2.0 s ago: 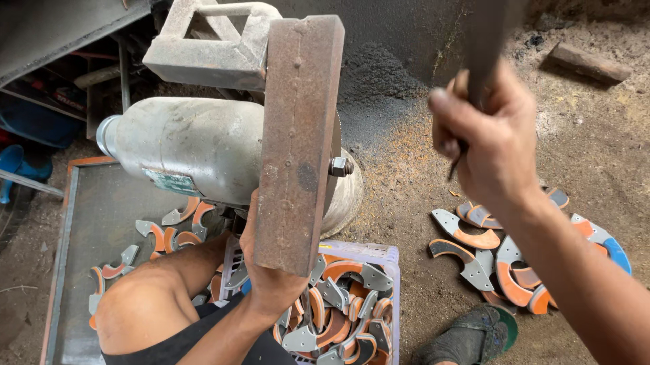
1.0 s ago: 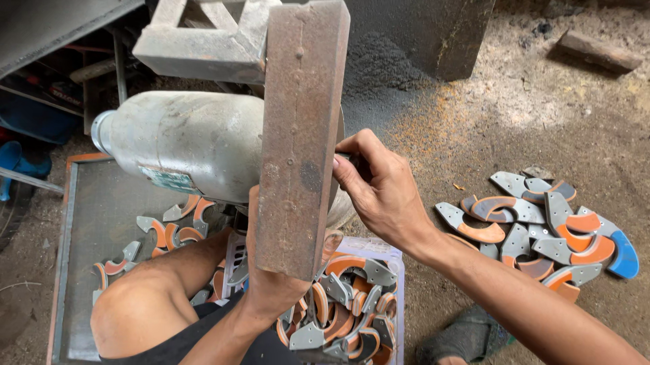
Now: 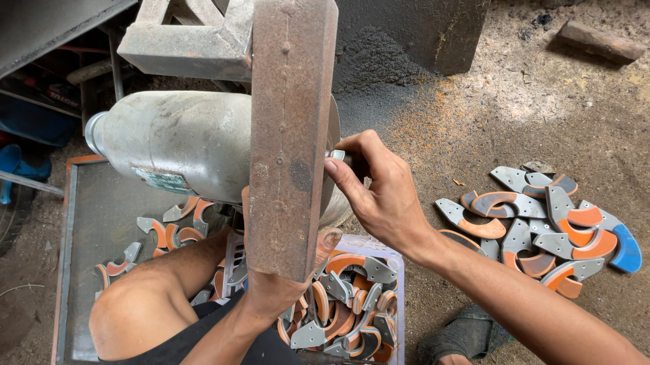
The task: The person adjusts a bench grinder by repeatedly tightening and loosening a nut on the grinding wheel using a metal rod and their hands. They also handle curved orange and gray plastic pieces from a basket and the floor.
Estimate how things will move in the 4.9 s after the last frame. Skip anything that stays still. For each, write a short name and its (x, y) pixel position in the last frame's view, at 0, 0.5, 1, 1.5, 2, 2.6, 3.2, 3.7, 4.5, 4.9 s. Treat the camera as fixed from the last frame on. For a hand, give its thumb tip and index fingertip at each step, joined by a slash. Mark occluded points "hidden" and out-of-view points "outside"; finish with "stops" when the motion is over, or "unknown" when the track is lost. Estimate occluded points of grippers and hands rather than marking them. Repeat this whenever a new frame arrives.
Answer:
steel hex nut: (337, 159) (340, 159) (336, 170) (336, 170) (336, 170) (336, 170) (347, 163) (347, 162) (344, 162) (349, 166)
rusty metal wheel guard: (290, 138) (290, 138) (290, 138) (296, 169) (257, 192) (274, 171) stops
left hand: (332, 240)/(293, 208) (331, 246)/(308, 222) (324, 308)/(196, 220) (357, 274)/(249, 218) (321, 321)/(206, 242) (254, 360)/(147, 252) (291, 237)/(293, 225) (297, 250)/(299, 231) (304, 250)/(296, 218) (308, 248)/(301, 220)
right hand: (328, 165)/(340, 152) (329, 166)/(342, 150) (315, 204)/(346, 144) (312, 126)/(279, 94) (258, 78)/(276, 58) (326, 103)/(380, 26) (337, 162)/(342, 161) (339, 164)/(351, 149) (333, 169)/(341, 156) (334, 178)/(349, 144)

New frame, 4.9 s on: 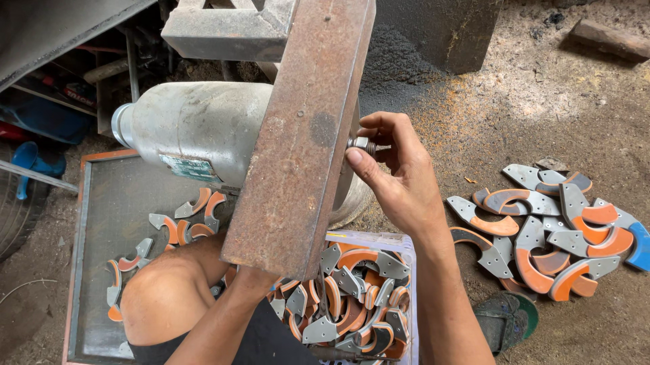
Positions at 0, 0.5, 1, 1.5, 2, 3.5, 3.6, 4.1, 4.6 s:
dark metal rod: hidden hidden hidden hidden hidden (402, 323) (405, 335) (318, 266) (243, 112)
left hand: (319, 232)/(313, 204) (334, 244)/(332, 224) (289, 151)/(256, 120) (299, 260)/(304, 245) (335, 347)/(349, 328) (359, 364)/(382, 340) outside/(391, 351) (320, 300)/(331, 276) (246, 130)/(236, 111)
right hand: (348, 156)/(362, 125) (349, 148)/(355, 140) (347, 157)/(353, 140) (359, 142)/(364, 139) (359, 128)/(363, 131) (348, 155)/(354, 137) (347, 156)/(353, 138) (345, 157)/(351, 139) (345, 149)/(355, 146)

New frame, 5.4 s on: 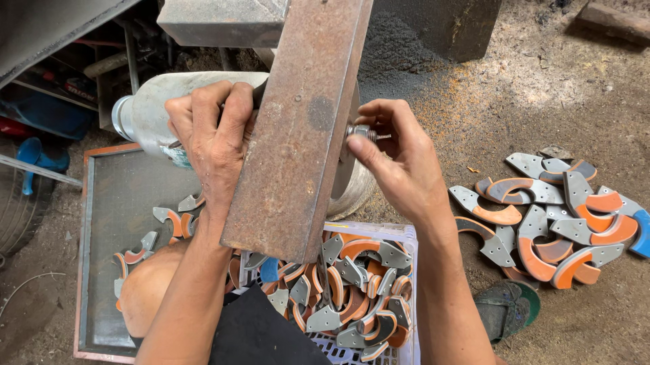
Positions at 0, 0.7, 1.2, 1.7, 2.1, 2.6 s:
left hand: (281, 117)/(257, 93) (286, 120)/(259, 93) (293, 124)/(259, 91) (299, 124)/(257, 93) (299, 123)/(258, 91) (291, 124)/(257, 93)

